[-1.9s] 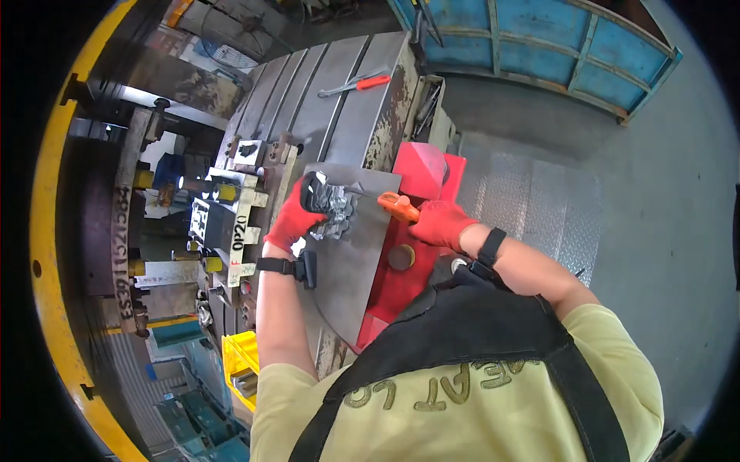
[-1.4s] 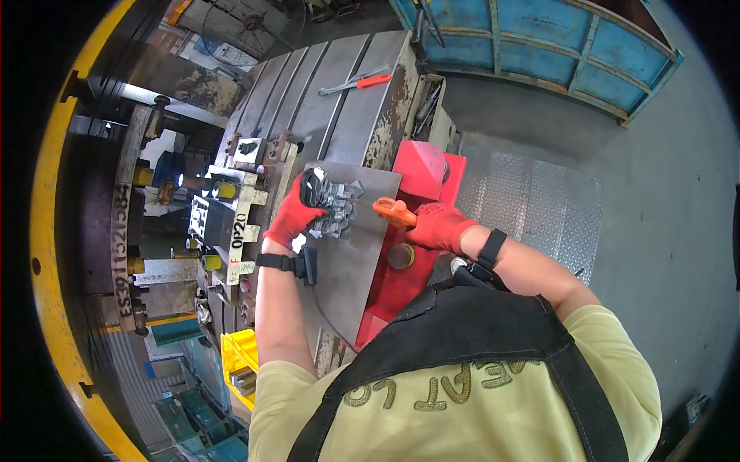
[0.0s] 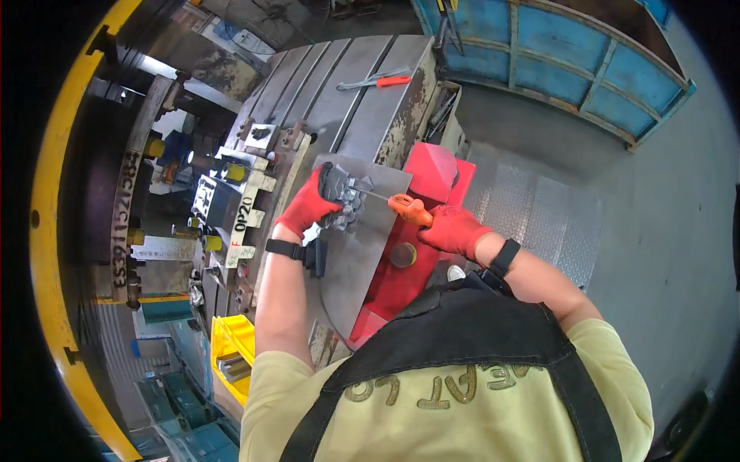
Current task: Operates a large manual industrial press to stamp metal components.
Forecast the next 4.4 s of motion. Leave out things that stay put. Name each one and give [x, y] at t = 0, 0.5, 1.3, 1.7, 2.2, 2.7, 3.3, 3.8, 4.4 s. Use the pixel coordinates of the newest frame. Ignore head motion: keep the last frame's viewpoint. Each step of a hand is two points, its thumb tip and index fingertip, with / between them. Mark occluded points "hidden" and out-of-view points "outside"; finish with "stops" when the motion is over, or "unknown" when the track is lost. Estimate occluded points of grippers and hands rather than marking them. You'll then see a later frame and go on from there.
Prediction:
orange air blow gun: [408, 209] [405, 201] [403, 205] [405, 198] [410, 198] [437, 206] [393, 320] [347, 432] [289, 432]
left hand: [348, 209]/[336, 166] [349, 203]/[332, 162] [352, 202]/[331, 164] [352, 200]/[332, 164] [351, 197]/[329, 162] [325, 172]/[302, 163] [416, 292]/[393, 295] [347, 399]/[341, 404] [293, 402]/[289, 410]
right hand: [433, 236]/[440, 232] [428, 232]/[435, 225] [429, 228]/[436, 218] [429, 220]/[447, 215] [428, 221]/[431, 210] [450, 223]/[455, 219] [423, 297]/[394, 287] [414, 334]/[387, 322] [390, 322]/[381, 309]

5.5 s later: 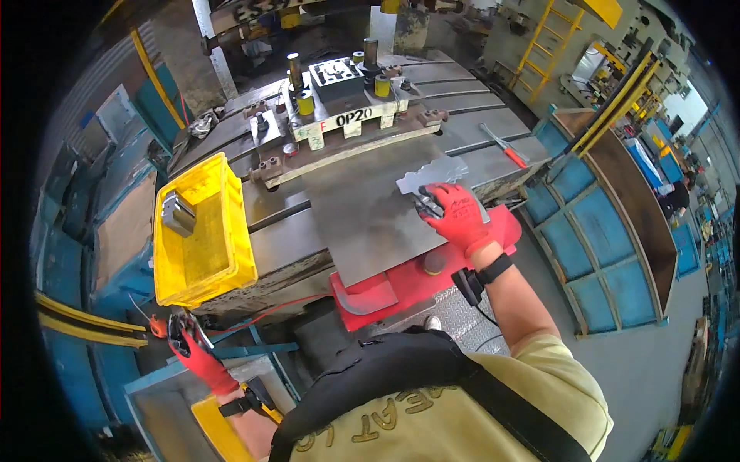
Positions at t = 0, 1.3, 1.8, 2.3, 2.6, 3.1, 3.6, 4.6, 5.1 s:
flat metal blank: [430, 199] [429, 141] [348, 62] [329, 83] [329, 83] [335, 72] stops
left hand: [192, 329]/[182, 321] [316, 353]/[311, 352] [342, 369]/[344, 370] [344, 364]/[347, 363] [342, 359]/[344, 359] [342, 363]/[344, 363] [320, 307]/[322, 309] [364, 253]/[363, 256] [349, 272]/[349, 273]
right hand: [434, 219]/[438, 190] [443, 171]/[436, 160] [367, 79]/[359, 70] [349, 104]/[347, 86] [345, 106]/[343, 92] [346, 110]/[347, 97] [508, 223]/[510, 224] [455, 253]/[458, 256] [463, 252]/[462, 254]

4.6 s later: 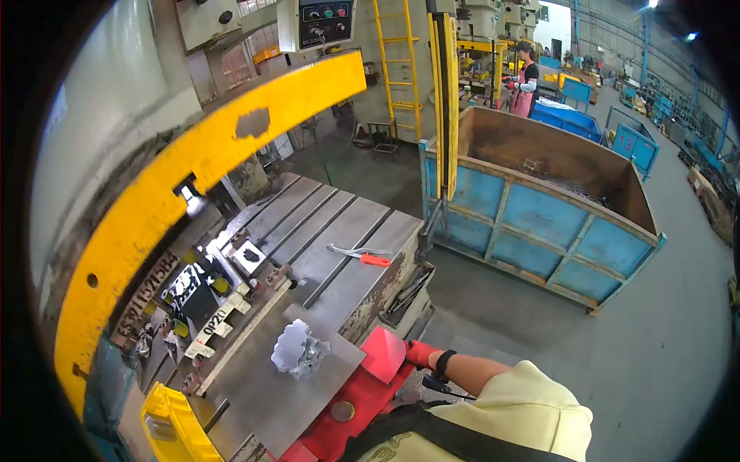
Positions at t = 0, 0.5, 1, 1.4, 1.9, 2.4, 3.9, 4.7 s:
flat metal blank: [188, 285] [188, 285] [188, 285] [188, 285] [196, 285] [259, 386] [277, 409] [277, 409]
flat metal blank: hidden hidden hidden hidden hidden [334, 340] [219, 290] [213, 289]
left hand: [327, 395]/[332, 395] [323, 416]/[328, 414] [231, 447]/[235, 442] [205, 298]/[197, 301] [199, 275]/[201, 277] [267, 394]/[268, 387] outside outside
right hand: [406, 354]/[415, 351] [412, 351]/[417, 348] [401, 308]/[402, 286] [361, 340]/[347, 315] [381, 343]/[371, 318] [378, 347]/[353, 333] [229, 276]/[221, 271] [221, 302]/[220, 282]

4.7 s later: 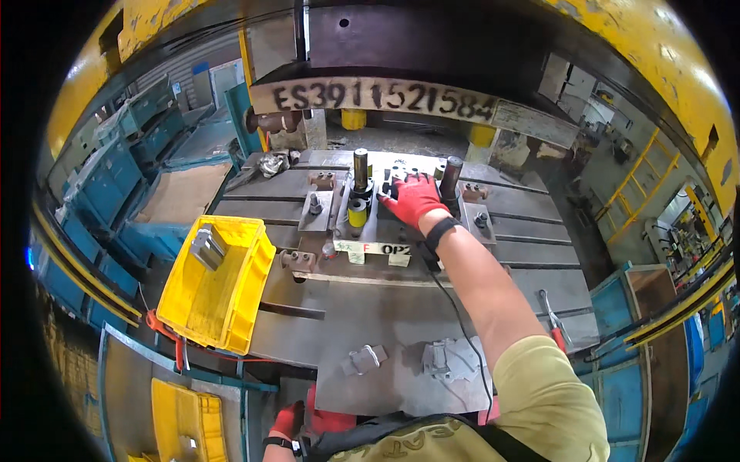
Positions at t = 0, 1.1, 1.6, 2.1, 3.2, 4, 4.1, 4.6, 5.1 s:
flat metal blank: [400, 185] [403, 174] [403, 174] [403, 174] [409, 185] [401, 180] [401, 180] [383, 269] [368, 348]
left hand: [315, 413]/[314, 405] [326, 396]/[327, 384] [318, 389]/[324, 377] [314, 396]/[312, 388] [406, 175]/[393, 168] [402, 160]/[395, 161] [399, 161]/[391, 160] [363, 265]/[368, 258] [362, 359]/[352, 331]
right hand: [397, 203]/[411, 185] [501, 401]/[497, 397] [501, 399]/[498, 397] [515, 399]/[518, 396] [511, 370]/[521, 352] [507, 373]/[514, 356] [507, 374]/[514, 356] [510, 370]/[518, 349] [500, 365]/[513, 342]

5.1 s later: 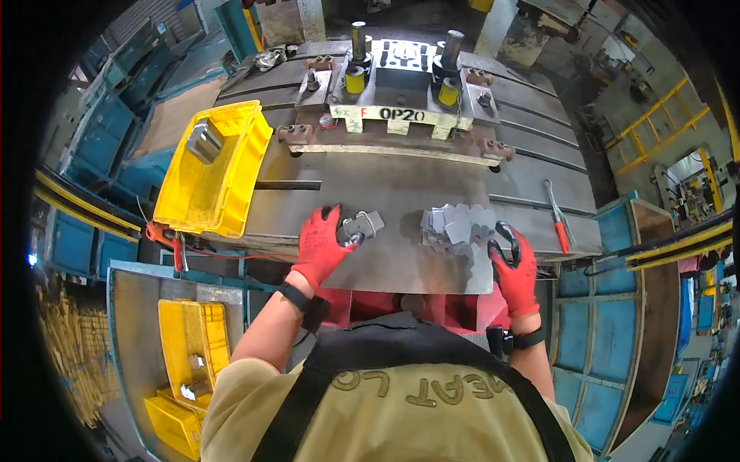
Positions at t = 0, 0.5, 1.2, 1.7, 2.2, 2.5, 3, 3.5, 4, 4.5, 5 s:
flat metal blank: hidden [461, 223] [442, 73] [407, 72] [404, 70] [400, 60] [400, 60] [400, 60] [400, 60] [400, 60] [413, 69]
left hand: [359, 244]/[348, 214] [369, 233]/[372, 198] [283, 281]/[282, 280] [313, 308]/[311, 312] [317, 297]/[313, 301] [315, 299]/[317, 306] [336, 297]/[336, 285] [330, 285]/[324, 277] [339, 294]/[335, 276] [313, 169]/[309, 160] [414, 64]/[400, 61]
right hand: [500, 253]/[513, 229] [489, 245]/[487, 222] [471, 90]/[468, 72] [439, 78]/[436, 74] [432, 89]/[430, 76] [501, 172]/[507, 148] [504, 310]/[498, 310] [504, 298]/[498, 295] [506, 303]/[502, 301] [508, 255]/[526, 227] [476, 267]/[482, 237]

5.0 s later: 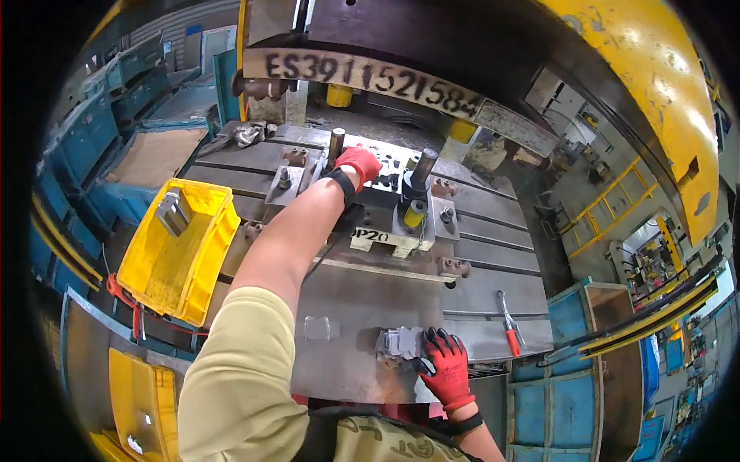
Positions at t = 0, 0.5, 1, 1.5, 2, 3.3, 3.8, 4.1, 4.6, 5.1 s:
flat metal blank: [383, 172] [380, 180] [317, 323] [322, 318] [315, 324] stops
flat metal blank: hidden hidden [416, 333] [416, 325] [407, 188] [372, 161] stops
left hand: [384, 166]/[371, 160] [375, 164]/[370, 165] [313, 309]/[310, 294] [323, 313]/[309, 289] [235, 364]/[239, 363] [282, 395]/[284, 381] [271, 372]/[269, 359] [280, 366]/[273, 345] [278, 370]/[279, 354] [261, 280]/[265, 280]
right hand: [427, 369]/[434, 343] [429, 367]/[434, 349] [441, 356]/[439, 337] [443, 333]/[440, 315] [429, 202]/[428, 186] [487, 396]/[485, 398] [450, 399]/[445, 396] [443, 402]/[444, 393] [452, 395]/[444, 396] [454, 360]/[470, 332]

